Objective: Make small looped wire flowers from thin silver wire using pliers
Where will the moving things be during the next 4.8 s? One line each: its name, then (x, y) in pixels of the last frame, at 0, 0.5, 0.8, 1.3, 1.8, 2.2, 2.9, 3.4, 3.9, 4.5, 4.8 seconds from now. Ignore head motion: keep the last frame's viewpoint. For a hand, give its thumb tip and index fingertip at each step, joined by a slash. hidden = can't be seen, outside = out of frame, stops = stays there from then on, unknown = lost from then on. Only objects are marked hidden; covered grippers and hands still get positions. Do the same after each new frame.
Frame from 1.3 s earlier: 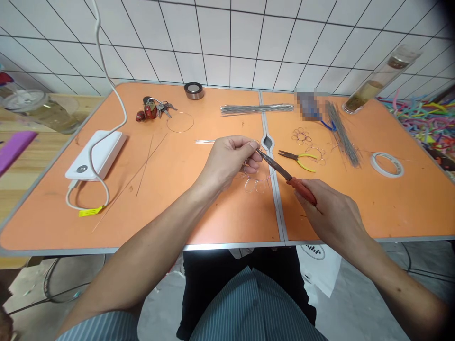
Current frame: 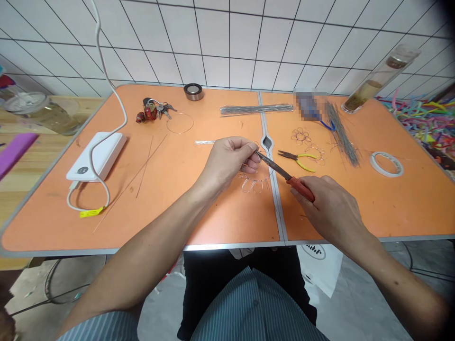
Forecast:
red-handled long-nose pliers: (291, 180) (290, 180) (289, 179) (291, 179) (306, 196) (314, 192) stops
right hand: (290, 184)/(301, 199) (288, 186)/(298, 198) (287, 185)/(300, 195) (296, 185)/(288, 187) (310, 202)/(304, 203) (294, 179)/(292, 179) (281, 166)/(275, 167) (279, 167)/(279, 175) (271, 169)/(266, 163) (269, 169)/(263, 161) (270, 168)/(261, 163)

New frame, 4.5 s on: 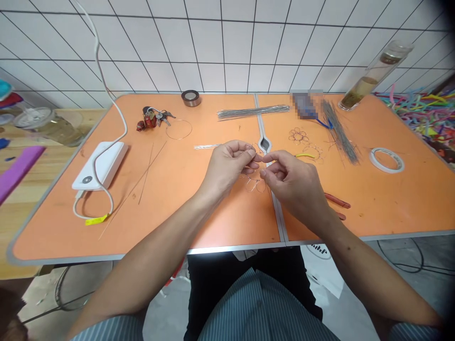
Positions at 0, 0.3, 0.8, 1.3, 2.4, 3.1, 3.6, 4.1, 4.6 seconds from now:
looped silver wire flower piece: (255, 176) (254, 179) (257, 176) (258, 178) (256, 182) (255, 187) (257, 190) stops
left hand: (259, 150)/(254, 155) (256, 150)/(253, 155) (258, 149)/(254, 156) (260, 153)/(257, 160) (265, 158)/(259, 161) (262, 164)/(258, 167) (264, 166)/(260, 168) (264, 165)/(263, 169) (268, 166)/(265, 171)
right hand: (266, 170)/(260, 163) (266, 170)/(257, 166) (271, 168)/(265, 161) (272, 166)/(263, 166) (270, 165)/(264, 159) (277, 166)/(264, 163) (273, 164)/(267, 170) (272, 162)/(268, 170) (272, 158)/(272, 162)

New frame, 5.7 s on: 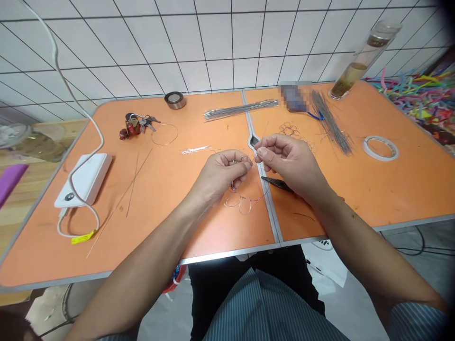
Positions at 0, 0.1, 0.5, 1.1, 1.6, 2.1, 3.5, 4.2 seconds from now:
red-handled long-nose pliers: (300, 191) (300, 191) (297, 190) (307, 179) (306, 177) (283, 183) (264, 173) (274, 156)
looped silver wire flower piece: (242, 193) (241, 192) (242, 188) (242, 186) (242, 184) (240, 183) (233, 171) (245, 175)
left hand: (254, 167)/(248, 168) (253, 164)/(246, 166) (246, 156)/(243, 159) (244, 154)/(241, 157) (242, 151)/(240, 155) (240, 149)/(237, 154) (228, 138)/(224, 143) (239, 151)/(231, 151)
right hand: (257, 150)/(256, 151) (266, 158)/(263, 151) (300, 196)/(303, 192) (309, 185)/(306, 182) (299, 194)/(289, 188) (283, 190)/(281, 195) (270, 182)/(264, 185) (268, 169)/(267, 161)

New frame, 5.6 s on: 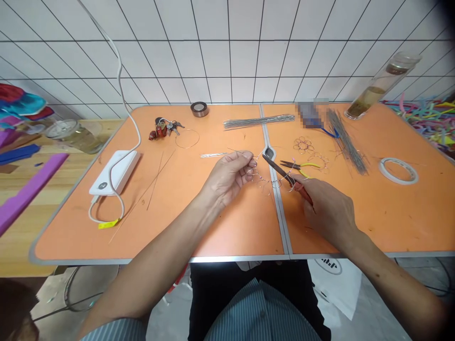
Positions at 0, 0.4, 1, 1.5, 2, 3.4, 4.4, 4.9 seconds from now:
right hand: (302, 188)/(293, 183) (304, 187)/(293, 177) (307, 184)/(298, 172) (306, 183)/(298, 172) (305, 183)/(299, 173) (309, 183)/(302, 171) (304, 186)/(298, 186) (299, 188)/(295, 187)

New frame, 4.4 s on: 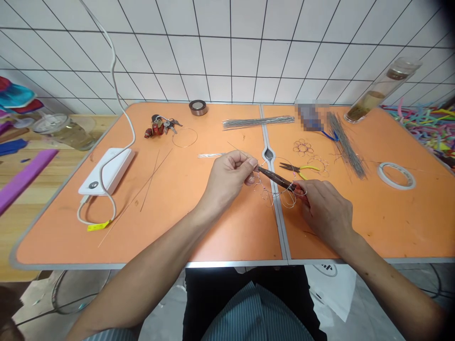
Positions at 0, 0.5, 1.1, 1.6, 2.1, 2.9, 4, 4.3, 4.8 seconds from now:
red-handled long-nose pliers: (294, 188) (293, 189) (291, 191) (292, 190) (294, 189) (296, 188) (299, 187) (299, 188) (359, 203)
right hand: (304, 190)/(298, 189) (298, 191)/(295, 190) (297, 195)/(294, 198) (297, 194)/(294, 201) (302, 191)/(296, 191) (303, 188)/(303, 191) (305, 187)/(304, 184) (303, 187)/(302, 185) (348, 213)/(338, 218)

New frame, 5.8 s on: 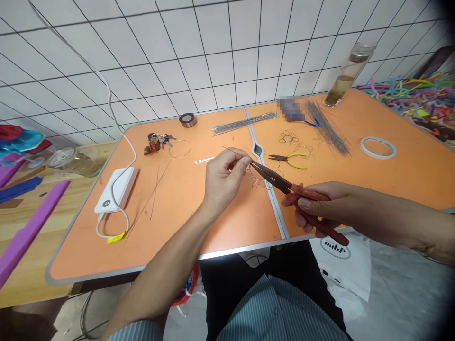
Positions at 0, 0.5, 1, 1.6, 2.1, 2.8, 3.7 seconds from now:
red-handled long-nose pliers: (293, 191) (295, 194) (294, 198) (291, 202) (329, 179) (288, 181) (293, 187)
left hand: (250, 156)/(250, 165) (256, 163)/(256, 169) (257, 164)/(259, 170) (251, 153)/(248, 161) (248, 152)/(242, 161) (245, 154)/(242, 163) (241, 150)/(238, 159)
right hand: (293, 199)/(288, 214) (293, 201)/(294, 217) (288, 208)/(304, 222) (288, 213)/(285, 225) (326, 190)/(318, 187) (298, 185)/(286, 171) (302, 190)/(290, 175)

